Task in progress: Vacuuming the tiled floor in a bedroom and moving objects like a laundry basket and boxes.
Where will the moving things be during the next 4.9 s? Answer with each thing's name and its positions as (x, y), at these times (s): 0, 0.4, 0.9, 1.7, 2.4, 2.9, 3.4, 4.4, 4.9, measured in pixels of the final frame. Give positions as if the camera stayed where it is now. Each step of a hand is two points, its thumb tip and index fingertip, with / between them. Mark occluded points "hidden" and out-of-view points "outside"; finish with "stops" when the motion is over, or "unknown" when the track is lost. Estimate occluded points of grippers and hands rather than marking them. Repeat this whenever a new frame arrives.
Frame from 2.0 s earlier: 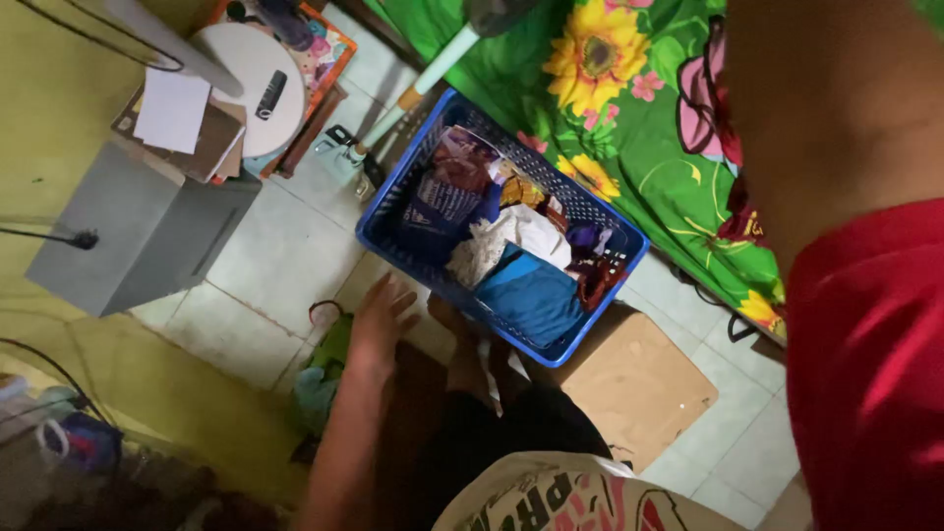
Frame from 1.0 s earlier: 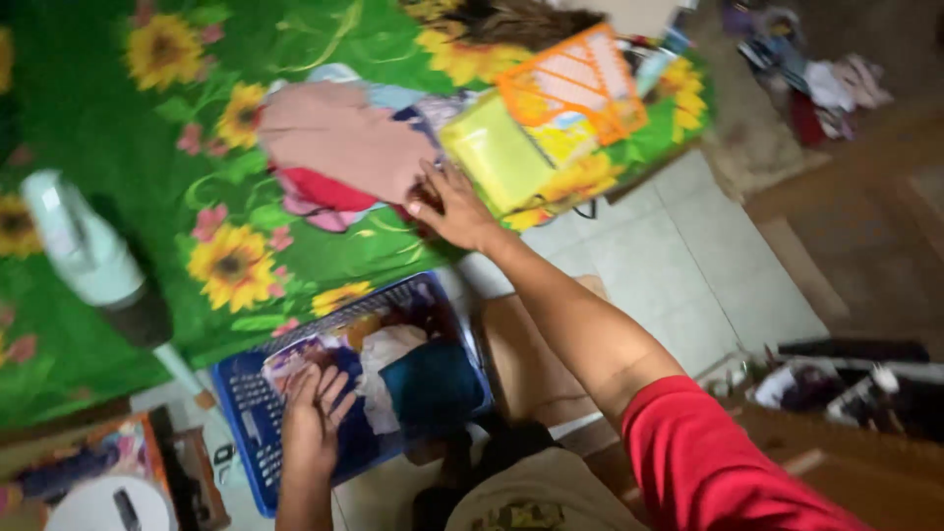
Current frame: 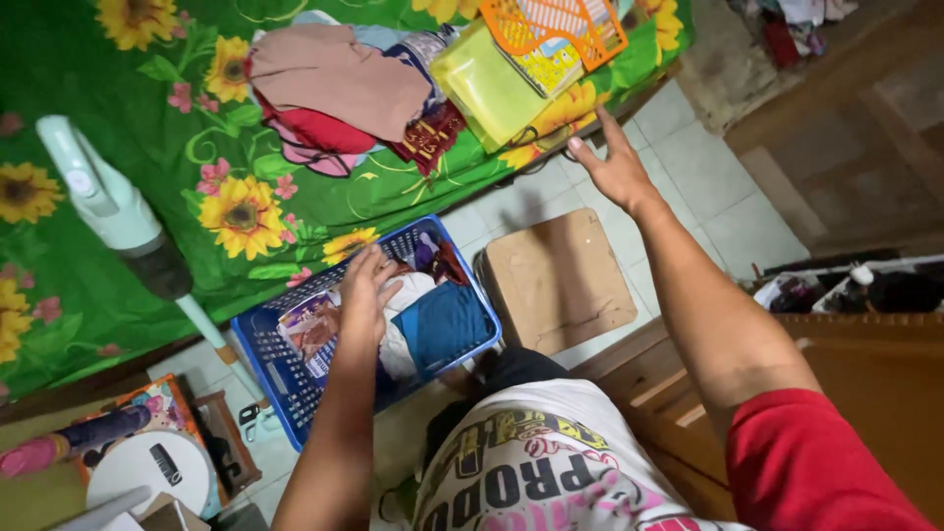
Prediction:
left hand: (372, 254)/(374, 246) (330, 216)/(342, 212) (345, 216)/(355, 211) (387, 212)/(390, 211) (354, 254)/(359, 246) (501, 261)/(486, 257) (530, 298)/(510, 296) (579, 292)/(568, 325) (585, 312)/(591, 348)
right hand: (569, 144)/(602, 103) (560, 162)/(593, 116) (592, 161)/(623, 111) (605, 134)/(621, 85) (551, 126)/(545, 73) (718, 73)/(692, 30) (667, 105)/(630, 65) (546, 207)/(513, 199) (517, 250)/(487, 231)

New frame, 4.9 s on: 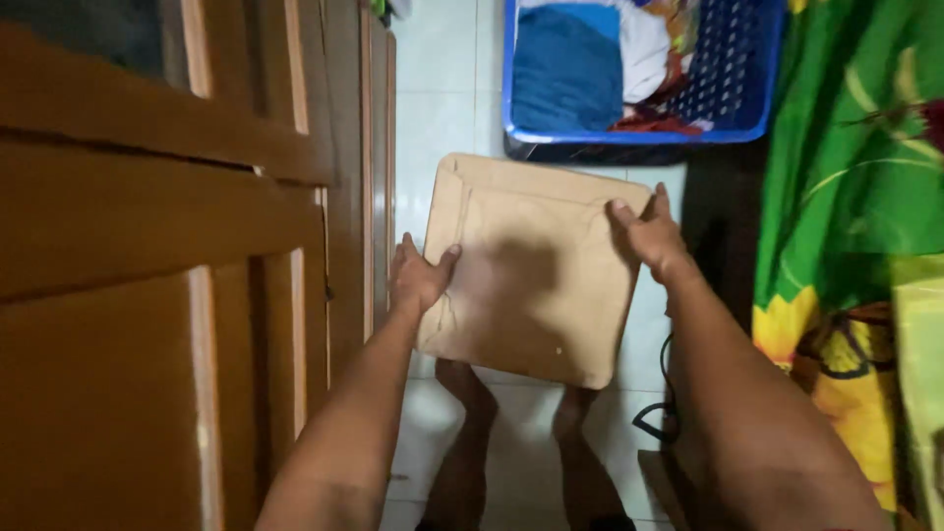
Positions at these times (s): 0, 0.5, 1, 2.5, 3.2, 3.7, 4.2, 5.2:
blue laundry basket with clothes: (642, 52) (642, 52) (642, 52) (642, 52) outside outside outside outside
tan square box with cracked top: (531, 271) (540, 259) (525, 269) (445, 271) (459, 301) stops
left hand: (456, 251)/(401, 233) (456, 264)/(428, 272) (459, 268)/(437, 271) (520, 364)/(487, 293) (496, 146)/(466, 125) (521, 73)/(492, 65) outside outside
right hand: (610, 204)/(662, 183) (626, 216)/(626, 217) (621, 224)/(630, 220) (595, 186)/(606, 181) (710, 104)/(740, 109) (702, 138)/(686, 147) (694, 87)/(691, 84) (923, 105)/(932, 68)

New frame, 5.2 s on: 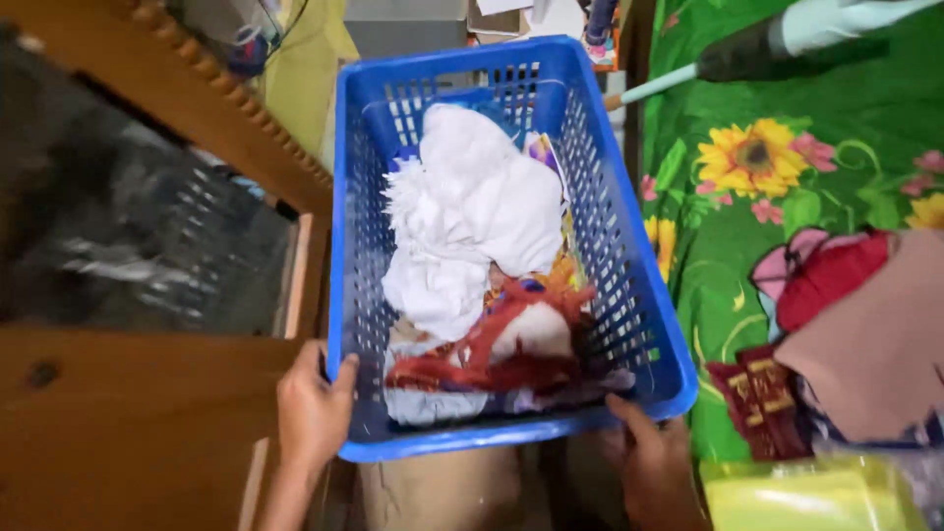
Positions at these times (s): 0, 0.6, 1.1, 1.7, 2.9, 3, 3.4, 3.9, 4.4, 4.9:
blue laundry basket with clothes: (499, 258) (424, 482) (423, 517) (414, 522) outside outside outside outside outside outside
left hand: (352, 355)/(340, 357) outside outside outside unknown
right hand: (612, 406)/(620, 387) outside outside outside outside outside outside outside outside outside

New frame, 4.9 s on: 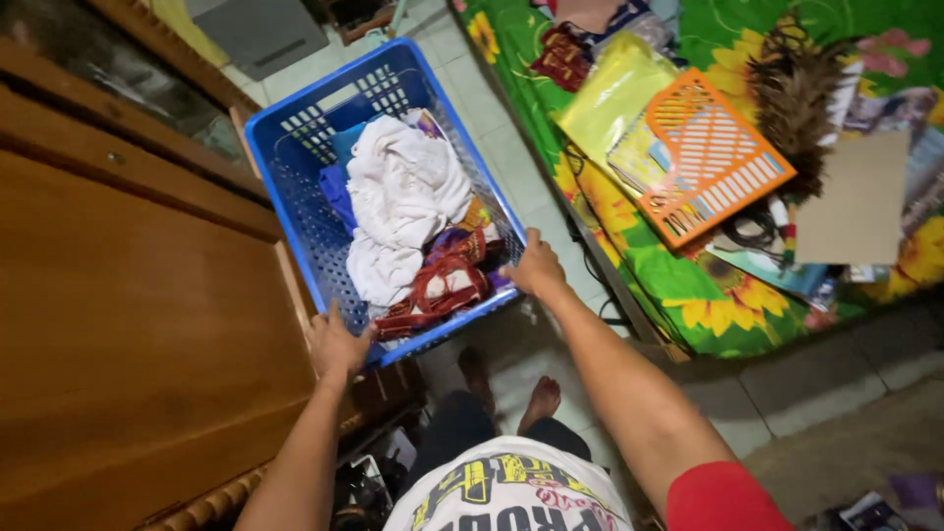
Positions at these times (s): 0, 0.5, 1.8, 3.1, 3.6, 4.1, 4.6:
blue laundry basket with clothes: (386, 204) (393, 207) (598, 249) (776, 490) (742, 472) (724, 457) (717, 428)
left hand: (378, 333)/(336, 302) (324, 251)/(280, 225) (451, 216)/(438, 211) (751, 380)/(743, 363) (701, 376)/(696, 366) (697, 364)/(697, 359) (656, 385)/(653, 378)
right hand: (501, 275)/(530, 231) (479, 196)/(505, 168) (764, 491)/(769, 495) outside outside outside (728, 523)/outside

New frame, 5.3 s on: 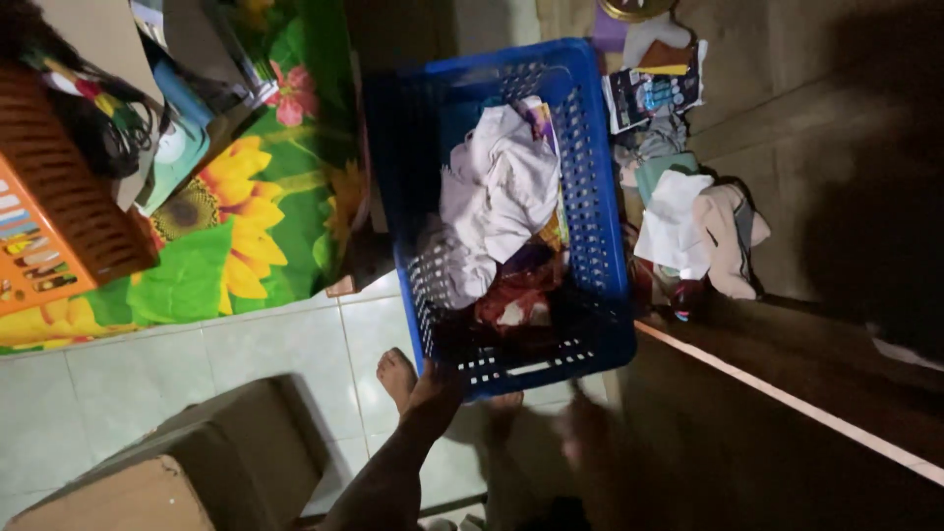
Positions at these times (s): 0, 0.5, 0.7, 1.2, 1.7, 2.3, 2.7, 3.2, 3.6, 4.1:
blue laundry basket with clothes: (501, 221) (477, 132) (493, 81) (489, 17) (489, 17) (489, 17) hidden hidden hidden hidden
tan square box with cracked top: (133, 494) (133, 494) (133, 494) (133, 494) (133, 494) (133, 494) (133, 494) (183, 498) (167, 487) (17, 474)
left hand: (453, 385)/(455, 375) (412, 319)/(419, 293) (414, 310)/(423, 281) (379, 260)/(383, 234) (295, 330)/(241, 272) outside outside outside outside outside
right hand: (572, 356)/(573, 353) (499, 289)/(493, 294) (512, 218)/(506, 219) (525, 180)/(524, 188) (478, 133)/(480, 136) (45, 335)/(111, 295) outside (112, 496)/(144, 428) (110, 481)/(130, 461) outside

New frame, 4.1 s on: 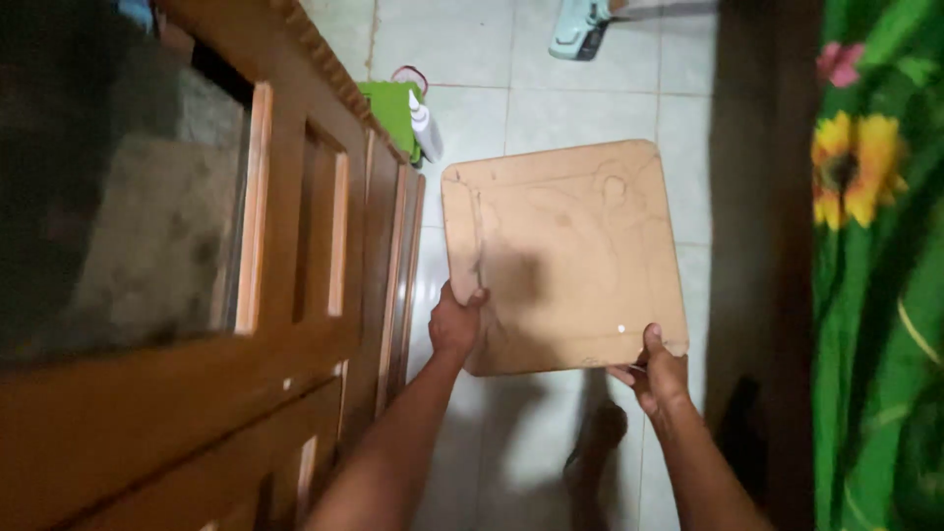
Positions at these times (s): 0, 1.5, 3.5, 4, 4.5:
tan square box with cracked top: (563, 258) (519, 65) hidden hidden (523, 57)
small round pink-rimmed mirror: (409, 81) (409, 81) (358, 41) (348, 79) (336, 124)
left hand: (483, 291)/(458, 279) (457, 60)/(436, 64) (371, 57)/(362, 35) (360, 59)/(355, 46) (331, 98)/(323, 104)
right hand: (653, 326)/(642, 323) (618, 30)/(609, 60) unknown

